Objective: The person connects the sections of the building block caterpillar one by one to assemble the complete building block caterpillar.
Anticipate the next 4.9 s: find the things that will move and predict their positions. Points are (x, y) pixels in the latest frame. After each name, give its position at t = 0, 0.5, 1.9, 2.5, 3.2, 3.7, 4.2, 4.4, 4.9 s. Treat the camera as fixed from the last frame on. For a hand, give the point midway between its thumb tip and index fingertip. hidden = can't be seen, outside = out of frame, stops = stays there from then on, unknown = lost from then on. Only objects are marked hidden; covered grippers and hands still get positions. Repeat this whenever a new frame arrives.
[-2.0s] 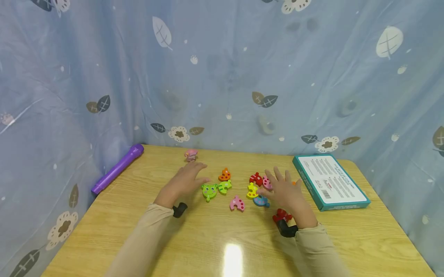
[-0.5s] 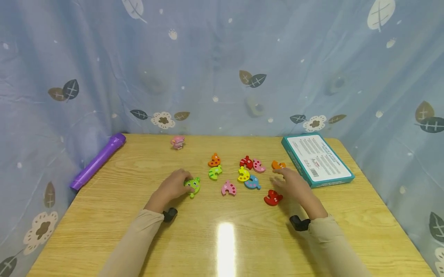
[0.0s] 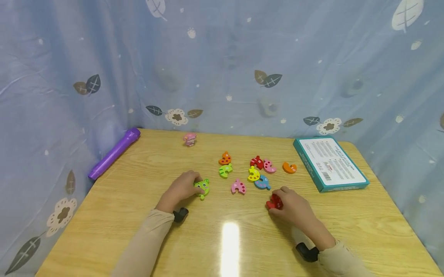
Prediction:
red number 2 block: (275, 202) (212, 206) (207, 200) stops
orange dotted block: (225, 159) (225, 159) (225, 159) (225, 159) (225, 159) (226, 161) (222, 160) (224, 159) (226, 192)
right hand: (271, 205) (211, 209) (207, 201) (243, 191) (262, 181) (229, 161) (221, 165) (222, 162) (223, 193)

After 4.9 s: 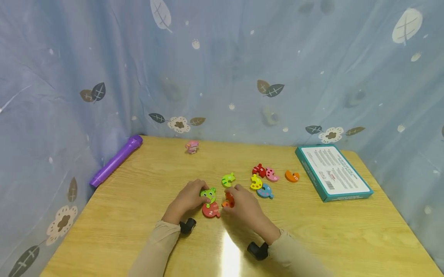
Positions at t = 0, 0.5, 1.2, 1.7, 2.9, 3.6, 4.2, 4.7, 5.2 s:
orange dotted block: (228, 201) (223, 214) stops
pink block with dotted rim: (240, 196) (240, 196) (240, 196) (238, 196) (226, 204) stops
green striped block: (228, 180) (228, 180) (228, 180) (228, 180) (228, 180) (228, 180) (227, 180) (230, 185) (233, 191)
right hand: (225, 201) (221, 217) (217, 219) (237, 198) (225, 205) (225, 200) (228, 183) (231, 185) (234, 195)

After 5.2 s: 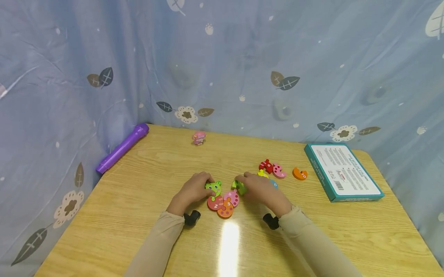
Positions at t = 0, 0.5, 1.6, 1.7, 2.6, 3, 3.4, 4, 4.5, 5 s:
blue caterpillar block: (274, 185) (274, 185) (274, 185) (271, 187) (270, 190) (252, 198) (248, 197) stops
yellow dotted block: (264, 175) (264, 175) (264, 175) (264, 175) (264, 175) (264, 175) (264, 175) (262, 179) (262, 178) (266, 194)
right hand: (240, 190) (238, 191) (276, 180) (278, 181) (268, 193) (250, 200) (246, 199) (261, 186) (260, 181) (265, 195)

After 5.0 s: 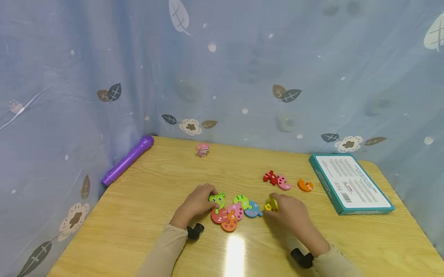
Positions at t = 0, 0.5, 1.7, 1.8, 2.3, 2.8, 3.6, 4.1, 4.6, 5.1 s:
yellow dotted block: (271, 205) (265, 215) stops
red striped block: (270, 178) (270, 178) (270, 178) (271, 177) (270, 178) (268, 199) (266, 203) stops
right hand: (270, 206) (263, 217) (271, 182) (270, 179) (269, 180) (270, 201) (266, 205) (266, 201) (281, 183) (286, 185)

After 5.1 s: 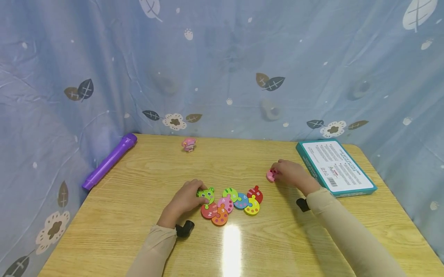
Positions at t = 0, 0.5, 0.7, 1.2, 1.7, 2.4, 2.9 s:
pink block with clustered dots: (271, 175) (270, 175) (271, 177) (259, 183) stops
orange caterpillar tail block: (296, 175) (296, 175) (296, 175) (296, 175) (296, 175) (292, 174) (285, 176)
right hand: (274, 175) (270, 176) (270, 179) (259, 185) (258, 188) (296, 176) (286, 179)

